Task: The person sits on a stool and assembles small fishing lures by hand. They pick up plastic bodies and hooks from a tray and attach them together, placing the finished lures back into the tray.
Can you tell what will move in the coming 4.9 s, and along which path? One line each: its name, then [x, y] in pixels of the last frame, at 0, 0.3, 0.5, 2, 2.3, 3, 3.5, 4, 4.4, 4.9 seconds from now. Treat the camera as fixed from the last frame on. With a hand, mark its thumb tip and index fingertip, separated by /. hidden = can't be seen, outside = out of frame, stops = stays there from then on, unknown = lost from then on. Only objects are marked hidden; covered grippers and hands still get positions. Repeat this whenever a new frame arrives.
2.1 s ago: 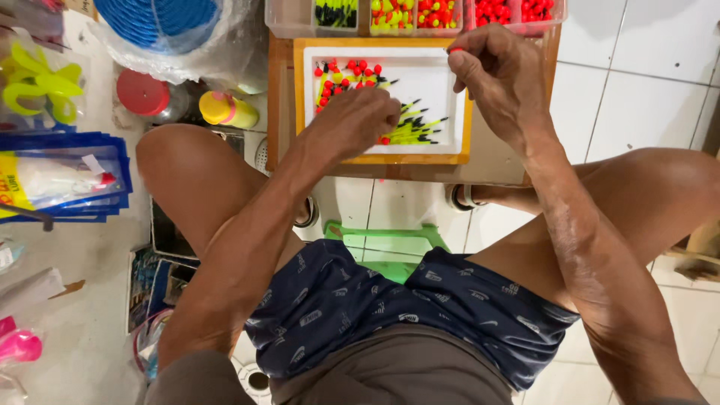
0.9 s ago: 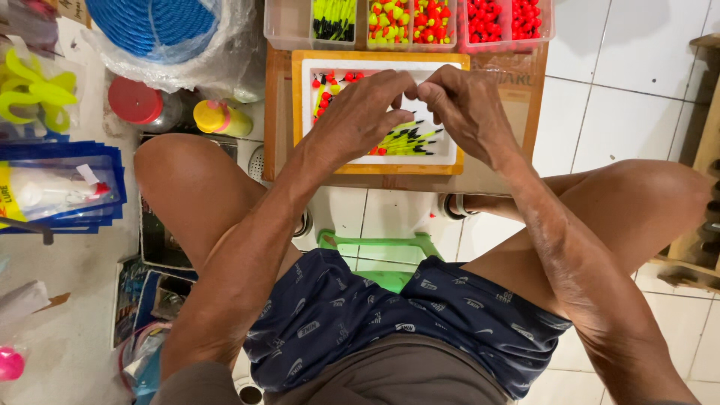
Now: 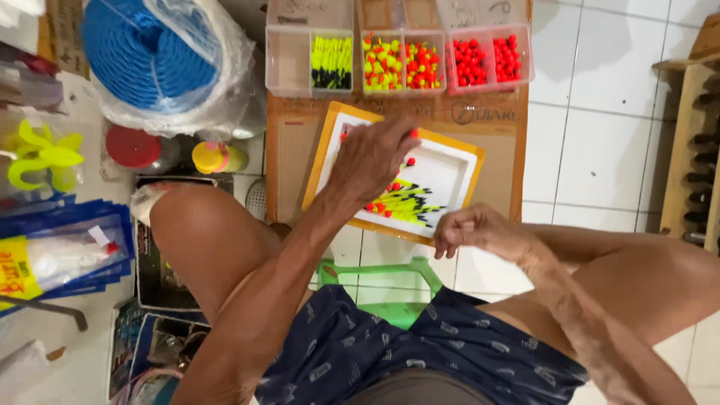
small red lure body: [414, 134] [403, 122] [412, 120] [423, 134] [419, 125] [410, 106] [427, 134] [428, 122] [431, 121] [435, 119]
left hand: [422, 136]/[414, 135] [409, 126]/[401, 124] [417, 129]/[409, 123] [427, 142]/[414, 138] [415, 132]/[416, 130] [408, 114]/[416, 109] [419, 113]/[395, 140] [426, 130]/[436, 123] [417, 113]/[398, 147] [425, 126]/[418, 144]
right hand: [439, 233]/[439, 246] [449, 239]/[455, 252] [438, 272]/[441, 271] unknown

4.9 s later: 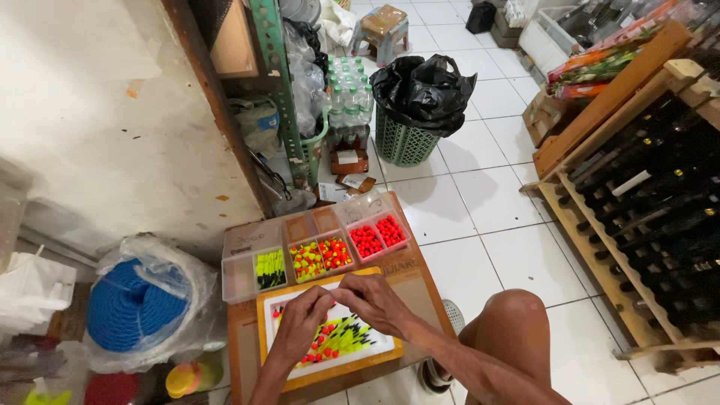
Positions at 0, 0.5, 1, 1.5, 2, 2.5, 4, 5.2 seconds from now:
left hand: [330, 298]/[331, 312] [331, 302]/[334, 301] [329, 299]/[329, 311] [324, 295]/[313, 316] [319, 289]/[320, 319] [311, 283]/[316, 311] [334, 304]/[330, 295] [333, 302]/[333, 298]
right hand: [333, 291]/[351, 305] [336, 296]/[334, 296] [333, 293]/[343, 304] [328, 297]/[338, 306] [334, 291]/[340, 302] [337, 285]/[340, 289] [342, 275]/[343, 299] [343, 276]/[344, 280]

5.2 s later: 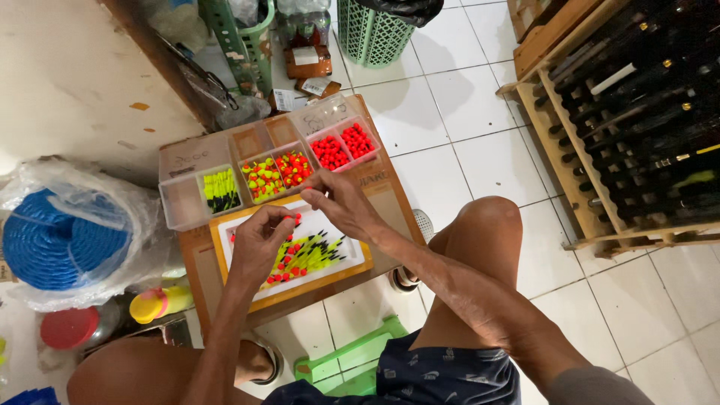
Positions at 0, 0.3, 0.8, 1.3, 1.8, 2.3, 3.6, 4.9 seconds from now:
small red lure body: [297, 222] [294, 223] [296, 221] [293, 219] [294, 216] hidden [280, 218] [292, 227]
left hand: [293, 221]/[294, 216] [291, 221]/[292, 216] [292, 222]/[294, 216] [289, 219]/[288, 214] [292, 217]/[292, 210] [287, 221]/[289, 217] [280, 220]/[279, 222] [290, 227]/[294, 231]
right hand: [300, 191]/[303, 196] [315, 168]/[320, 194] [321, 166]/[325, 189] [338, 149]/[337, 148] [338, 156]/[332, 143] [328, 171]/[319, 163] [392, 216]/[405, 171] [292, 231]/[283, 226]

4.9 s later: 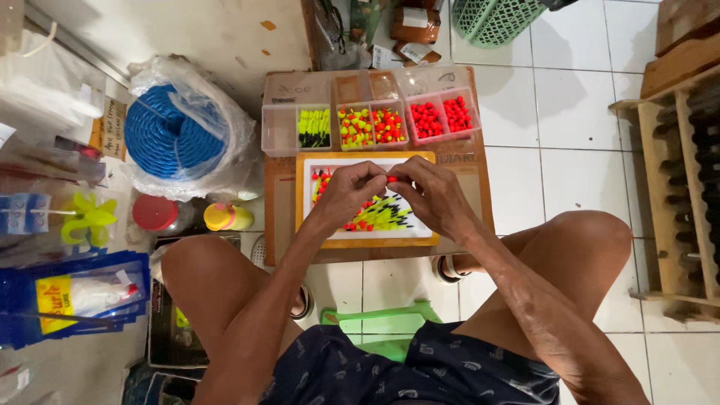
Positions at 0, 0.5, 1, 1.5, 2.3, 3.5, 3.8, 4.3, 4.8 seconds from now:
small red lure body: [391, 179] [393, 178] [392, 171] hidden hidden hidden [420, 154] hidden hidden
left hand: [389, 179]/[390, 184] [385, 180]/[389, 183] [384, 180]/[389, 186] [366, 159]/[370, 171] [364, 171]/[363, 175] [376, 189]/[385, 183] [369, 189]/[383, 183] [371, 194]/[383, 186] [375, 195]/[385, 185]
right hand: [391, 184]/[386, 175] [393, 182]/[388, 172] [395, 174]/[395, 175] [422, 145]/[413, 161] [427, 138]/[424, 161] [415, 145]/[412, 146] [424, 136]/[418, 159] [402, 153]/[405, 173] [395, 166]/[399, 171]

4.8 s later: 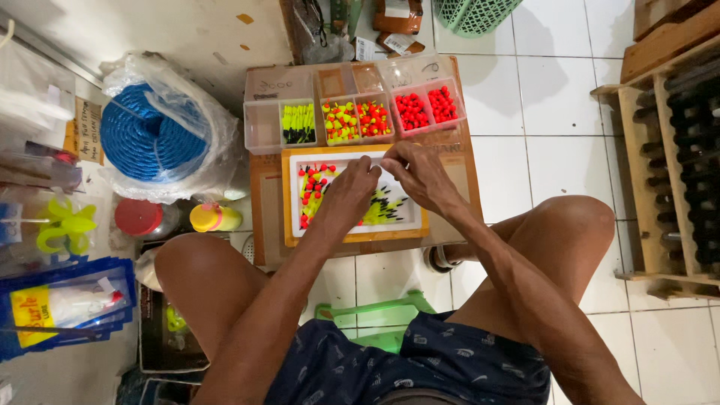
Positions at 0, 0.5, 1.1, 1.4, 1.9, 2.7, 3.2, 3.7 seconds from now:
left hand: [364, 189]/[373, 178] [369, 188]/[376, 179] [357, 160]/[369, 154] [359, 164]/[368, 153] [369, 159]/[373, 152] [368, 159]/[369, 162] [361, 157]/[366, 156] [366, 159]/[372, 181]
right hand: [382, 159]/[387, 165] [387, 149]/[388, 158] [433, 106]/[432, 131] [437, 111]/[433, 104] [399, 125]/[392, 118] [377, 160]/[378, 154] [398, 148]/[398, 144] [405, 133]/[410, 134]

